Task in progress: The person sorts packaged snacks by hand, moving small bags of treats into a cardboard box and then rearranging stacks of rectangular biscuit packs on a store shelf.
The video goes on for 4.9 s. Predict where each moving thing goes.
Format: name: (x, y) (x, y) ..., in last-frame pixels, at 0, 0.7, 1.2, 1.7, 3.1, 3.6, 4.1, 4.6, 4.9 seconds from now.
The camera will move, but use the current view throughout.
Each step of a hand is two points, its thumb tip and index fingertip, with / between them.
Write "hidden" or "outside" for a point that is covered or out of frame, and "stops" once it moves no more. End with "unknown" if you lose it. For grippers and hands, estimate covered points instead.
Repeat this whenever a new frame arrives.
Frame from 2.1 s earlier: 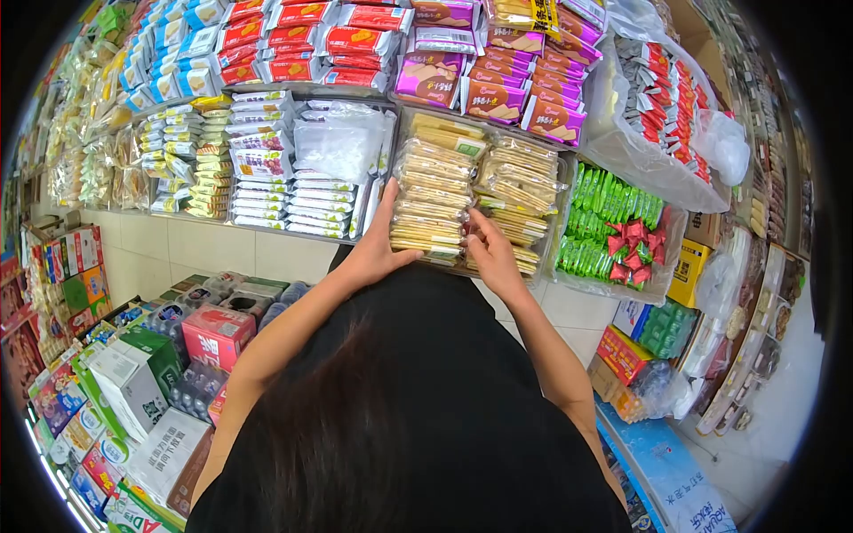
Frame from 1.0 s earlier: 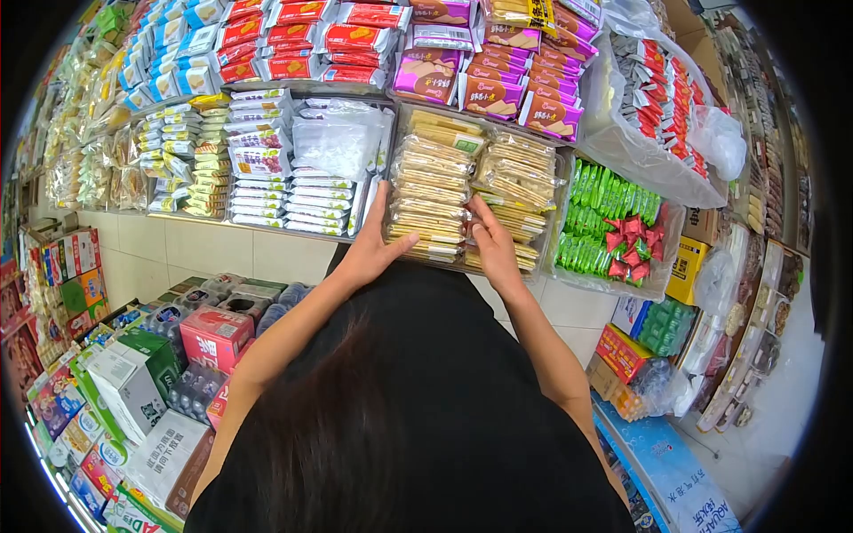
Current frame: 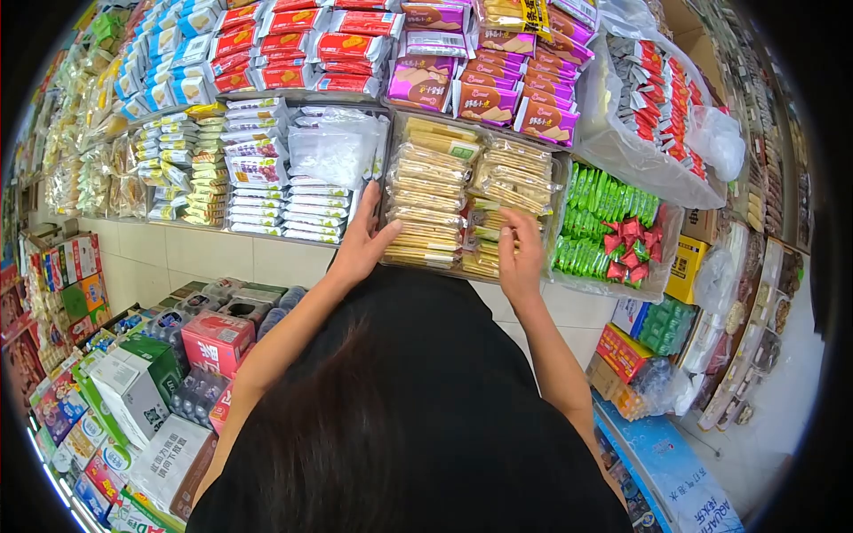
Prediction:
left hand: (398, 223)/(371, 184) (394, 225)/(373, 187) (397, 226)/(375, 190) (384, 225)/(373, 194) (282, 229)/(294, 238) stops
right hand: (506, 231)/(504, 208) (534, 208)/(547, 192) (543, 203)/(555, 191) (551, 219)/(558, 204) (539, 225)/(553, 209) stops

